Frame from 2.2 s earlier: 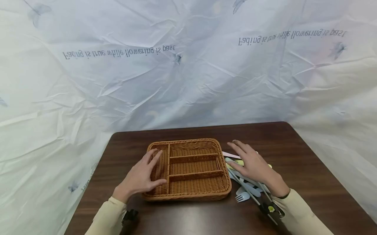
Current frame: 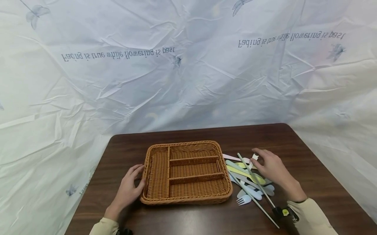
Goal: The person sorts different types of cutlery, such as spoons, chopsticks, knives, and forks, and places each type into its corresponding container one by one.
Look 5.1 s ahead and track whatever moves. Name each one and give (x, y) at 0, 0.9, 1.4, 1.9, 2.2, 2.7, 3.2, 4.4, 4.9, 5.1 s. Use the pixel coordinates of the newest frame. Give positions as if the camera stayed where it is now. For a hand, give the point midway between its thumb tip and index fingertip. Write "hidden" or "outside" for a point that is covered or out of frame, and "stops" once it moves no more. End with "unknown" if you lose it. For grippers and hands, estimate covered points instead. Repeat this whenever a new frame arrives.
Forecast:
pale green chopstick: (256, 180) (256, 180) (256, 180) (255, 179) (257, 180) (258, 178) (258, 170) (238, 153) (226, 152) (221, 151)
right hand: (255, 157) (254, 164) (254, 167) (253, 170) (252, 172) (254, 171) (255, 166) (234, 145) (222, 141) (217, 139)

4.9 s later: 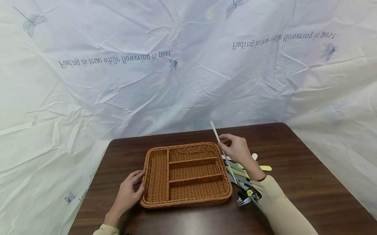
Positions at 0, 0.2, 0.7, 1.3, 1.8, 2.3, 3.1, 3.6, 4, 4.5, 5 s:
pale green chopstick: (224, 152) (219, 151) (207, 151) (192, 149) (182, 152) (174, 154) (165, 156) (165, 158) (163, 164) (164, 168) (164, 168)
right hand: (220, 142) (216, 140) (204, 140) (190, 137) (180, 141) (172, 142) (165, 144) (164, 145) (164, 147) (165, 147) (170, 145)

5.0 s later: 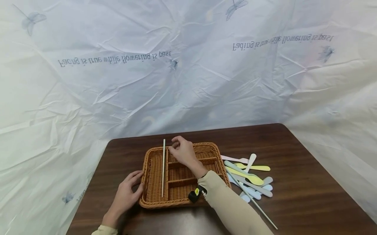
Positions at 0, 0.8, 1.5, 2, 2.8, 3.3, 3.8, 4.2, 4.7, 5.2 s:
right hand: (170, 146) (191, 144) (207, 143) (217, 144) (236, 149) (244, 155) (236, 166) (233, 171) (231, 175) (233, 175)

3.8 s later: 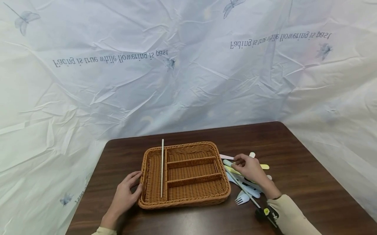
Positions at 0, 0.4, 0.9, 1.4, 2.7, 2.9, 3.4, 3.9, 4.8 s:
pale green chopstick: (251, 198) (251, 198) (251, 197) (251, 198) (248, 183) (246, 178) (237, 170) (224, 165) (205, 161)
right hand: (235, 165) (231, 170) (230, 173) (231, 174) (238, 158) (236, 153) (228, 145) (216, 140) (195, 136)

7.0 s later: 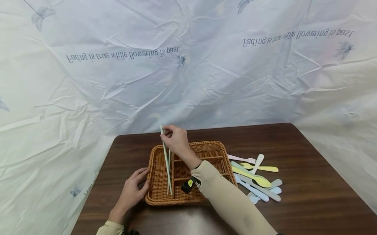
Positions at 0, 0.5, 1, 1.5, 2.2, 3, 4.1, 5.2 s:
pale green chopstick: (166, 160) (164, 161) (161, 169) stops
right hand: (161, 132) (161, 134) (162, 134) (168, 132) (186, 130) (203, 132) (229, 137) (244, 153)

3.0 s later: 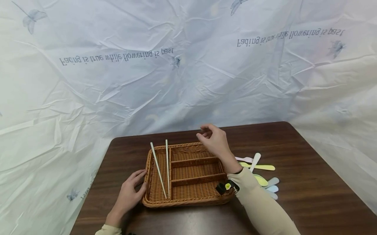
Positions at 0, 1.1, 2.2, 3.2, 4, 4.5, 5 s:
yellow plastic spoon: (259, 179) (259, 179) (259, 179) (259, 179) (248, 174) (247, 170) (247, 170)
right hand: (199, 132) (225, 137) (241, 152) (242, 165) (240, 173) (242, 170) (244, 169)

